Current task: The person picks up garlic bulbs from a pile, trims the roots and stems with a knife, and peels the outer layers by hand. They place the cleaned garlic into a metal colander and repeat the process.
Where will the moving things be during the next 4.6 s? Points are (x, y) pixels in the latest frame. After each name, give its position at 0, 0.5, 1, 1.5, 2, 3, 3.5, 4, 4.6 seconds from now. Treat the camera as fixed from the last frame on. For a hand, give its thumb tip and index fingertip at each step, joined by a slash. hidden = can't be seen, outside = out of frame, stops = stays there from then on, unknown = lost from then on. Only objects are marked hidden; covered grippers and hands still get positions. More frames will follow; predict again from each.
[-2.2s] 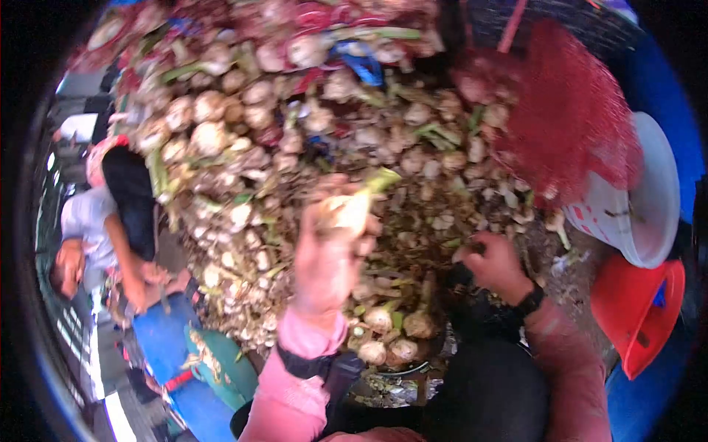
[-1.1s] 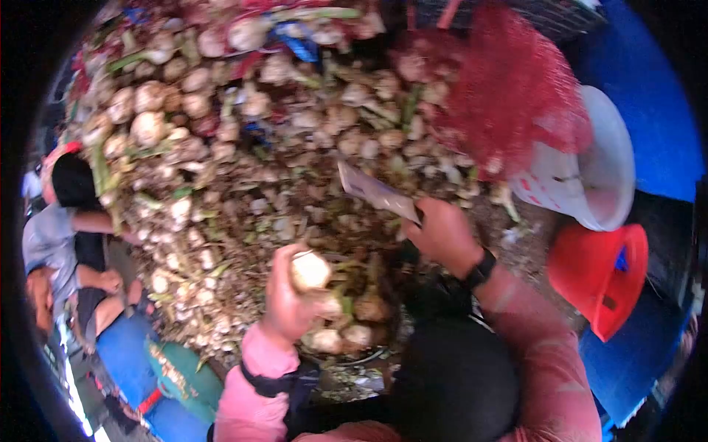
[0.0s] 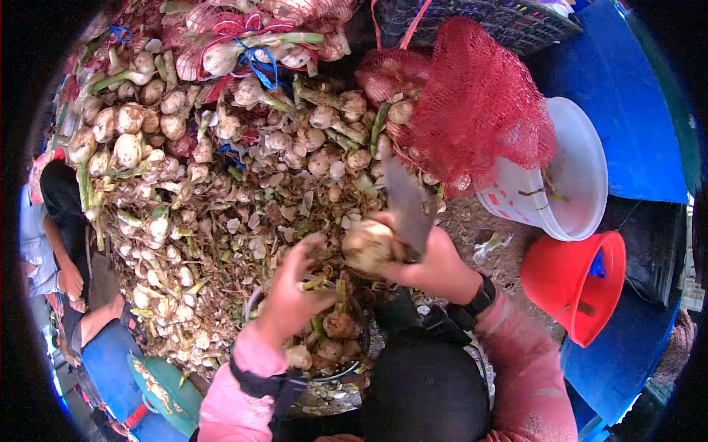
steel cleaver: (407, 204) (294, 299) (344, 213) (402, 207) (440, 204) (344, 232) (283, 324) (297, 267) (324, 211)
garlic bulb with stem: (371, 246) (273, 257) (268, 281) (216, 283) hidden hidden hidden hidden hidden
garlic bulb with stem: hidden hidden hidden hidden hidden (277, 259) (285, 265) (263, 268) (236, 271)
left hand: (330, 289)/(310, 241) (254, 250)/(262, 227) (301, 309)/(249, 252) (206, 306)/(208, 251) (281, 357)/(277, 341) (304, 276)/(277, 233) (307, 273)/(277, 241) (302, 283)/(272, 247) (268, 280)/(214, 239)
right hand: (380, 267)/(375, 233) (347, 272)/(355, 260) (362, 239)/(371, 228) (362, 258)/(364, 249) (440, 226)/(452, 219) (378, 253)/(392, 238) (335, 298)/(340, 279) (346, 265)/(354, 249) (330, 252)/(340, 244)

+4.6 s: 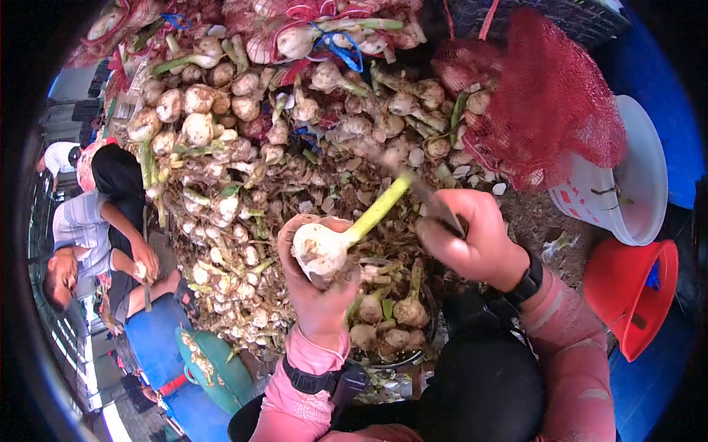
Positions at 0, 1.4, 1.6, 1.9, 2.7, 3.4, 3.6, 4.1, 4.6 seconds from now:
steel cleaver: (420, 193) (375, 226) (374, 227) (357, 227) outside hidden hidden hidden (380, 127)
metal colander: (387, 318) (368, 314) (370, 313) (361, 317) outside outside outside (329, 316) (375, 318)
garlic bulb with stem: (320, 250) (352, 321) (352, 320) (341, 310) outside hidden hidden hidden hidden
left hand: (357, 259)/(303, 215) (339, 360)/(342, 354) (339, 353)/(344, 345) (324, 349)/(323, 342) outside outside outside (272, 340)/(269, 332) (377, 328)/(358, 284)
right hand: (425, 235)/(434, 228) (392, 259)/(401, 250) (392, 263)/(398, 254) (383, 263)/(389, 250) outside unknown

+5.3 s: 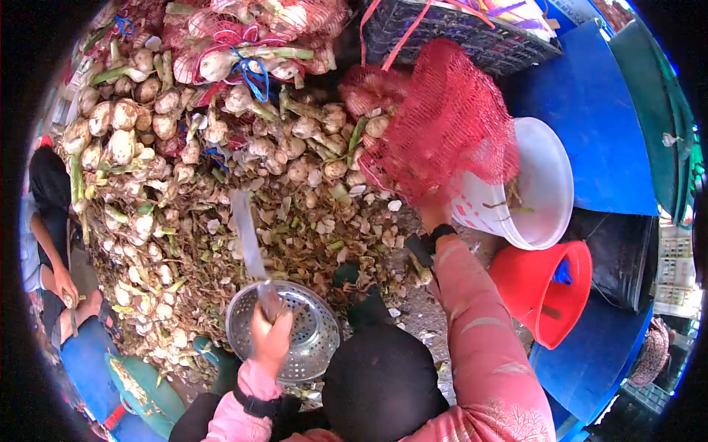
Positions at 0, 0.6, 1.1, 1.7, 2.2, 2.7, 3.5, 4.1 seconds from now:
steel cleaver: (248, 238) (239, 256) (242, 255) (244, 256) (253, 266) (241, 265) (247, 262) (234, 258)
red mesh sack: (440, 127) (423, 129) (435, 126) (436, 127) (416, 132) (433, 132) stops
left hand: (286, 313)/(277, 297) (271, 330)/(264, 316) (276, 331)/(269, 317) (271, 327)/(266, 313) (281, 333)/(276, 322) (270, 333)/(265, 324) (273, 330)/(269, 323) (264, 325)/(258, 315)
right hand: (419, 196)/(424, 189) (361, 208)/(365, 201) (386, 179)/(391, 171) (403, 180)/(404, 161) (331, 184)/(332, 162) (356, 160)/(358, 159) (340, 144)/(350, 126) (262, 156)/(274, 149)

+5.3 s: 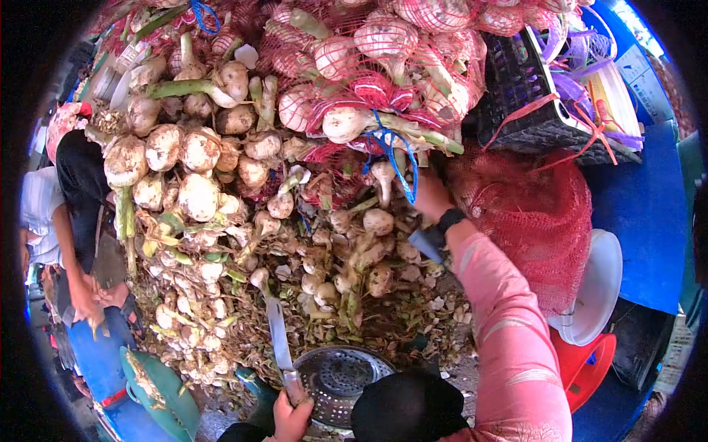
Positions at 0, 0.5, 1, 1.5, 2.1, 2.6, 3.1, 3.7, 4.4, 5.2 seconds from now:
steel cleaver: (279, 335) (284, 345) (278, 344) (285, 351) (287, 354) (284, 356) (298, 358) (298, 363) (321, 377) (322, 381)
garlic bulb with thick stem: hidden hidden (300, 238) (322, 294) stops
garlic bulb with stem: hidden hidden hidden hidden hidden hidden hidden (426, 258) (369, 280) hidden
left hand: (308, 401)/(299, 388) (311, 410)/(299, 397) (313, 411)/(302, 399) (318, 415)/(309, 405) (318, 419)/(309, 407) (318, 419)/(309, 405) (332, 422)/(323, 410) (332, 427)/(324, 413) (351, 439)/(342, 424) (351, 440)/(341, 422)
right hand: (394, 182)/(404, 168) (382, 195)/(389, 193) (294, 252)/(307, 237) (428, 208)/(426, 200) (384, 222)/(379, 206) (371, 265)/(371, 251) (427, 242)/(425, 222) (431, 276)/(436, 246) (364, 301)/(363, 265) (456, 287)/(464, 276)

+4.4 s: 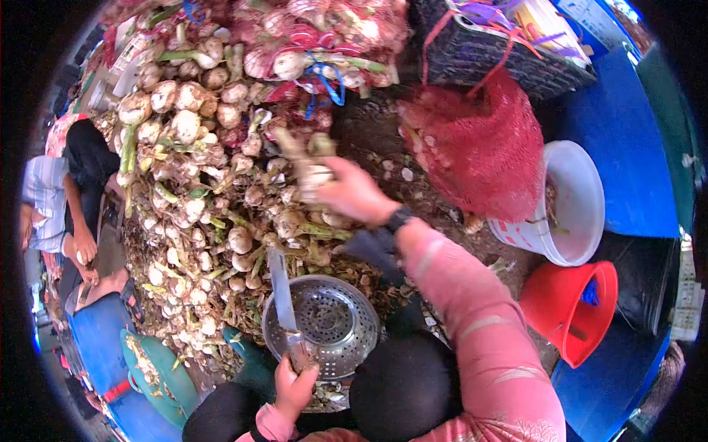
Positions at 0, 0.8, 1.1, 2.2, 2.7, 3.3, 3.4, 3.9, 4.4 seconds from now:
steel cleaver: (281, 291) (283, 295) (289, 296) (285, 320) (200, 315) (280, 25) (288, 96) (313, 179) (337, 245)
garlic bulb with thick stem: (290, 224) (290, 224) (290, 224) (290, 224) (290, 224) (290, 224) (291, 220) (280, 277) (266, 309)
left hand: (313, 366)/(305, 351) (313, 368)/(305, 349) (319, 371)/(310, 353) (322, 398)/(310, 380) (289, 404)/(282, 386) (270, 253)/(267, 238) (283, 245)/(287, 225) (270, 260)/(274, 251) (273, 316)/(265, 301)
right hand: (311, 197)/(311, 170) (421, 214)/(429, 203) (452, 225)/(458, 215) (434, 272)/(443, 261) (285, 424)/(299, 373) (292, 141)/(307, 133) (307, 171)/(317, 168) (333, 223)/(342, 209) (362, 268)/(370, 256)

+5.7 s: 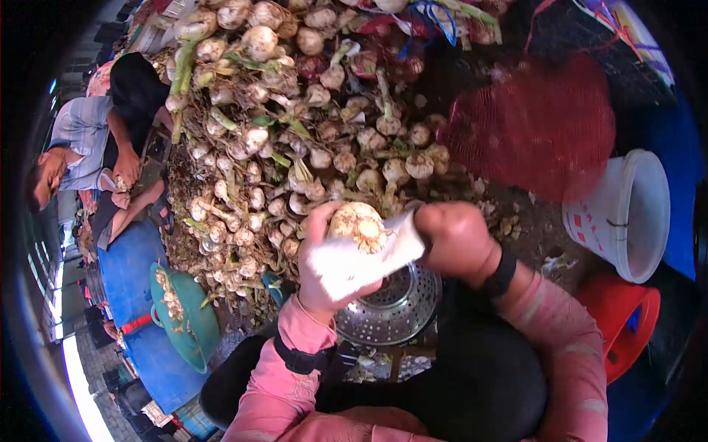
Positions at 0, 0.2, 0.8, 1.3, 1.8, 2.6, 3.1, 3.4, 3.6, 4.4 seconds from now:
steel cleaver: (371, 256) (407, 195) (360, 202) (441, 123) (379, 184) (377, 192) (442, 121) (367, 243) (351, 280) (416, 194)
garlic bulb with thick stem: (357, 229) (356, 243) (299, 248) (384, 292) stops
garlic bulb with stem: (370, 182) (369, 182) (368, 182) (367, 182) (363, 214) (365, 245) (400, 229) (352, 205) (359, 221) (313, 230)
left hand: (386, 270)/(338, 215) (384, 289)/(337, 208) (274, 268)/(283, 193) (381, 200)/(363, 197) (385, 230)/(379, 199) (353, 216)/(391, 189) (409, 246)/(407, 214) (380, 237)/(345, 190) (382, 242)/(342, 198) (329, 256)/(311, 199)
right hand: (424, 223)/(431, 217) (445, 201)/(454, 195) (413, 225)/(422, 208) (456, 174)/(464, 171) (423, 214)/(437, 203) (395, 250)/(429, 195) (439, 181)/(463, 166) (431, 243)/(441, 222) (413, 255)/(419, 234) (431, 228)/(434, 218)

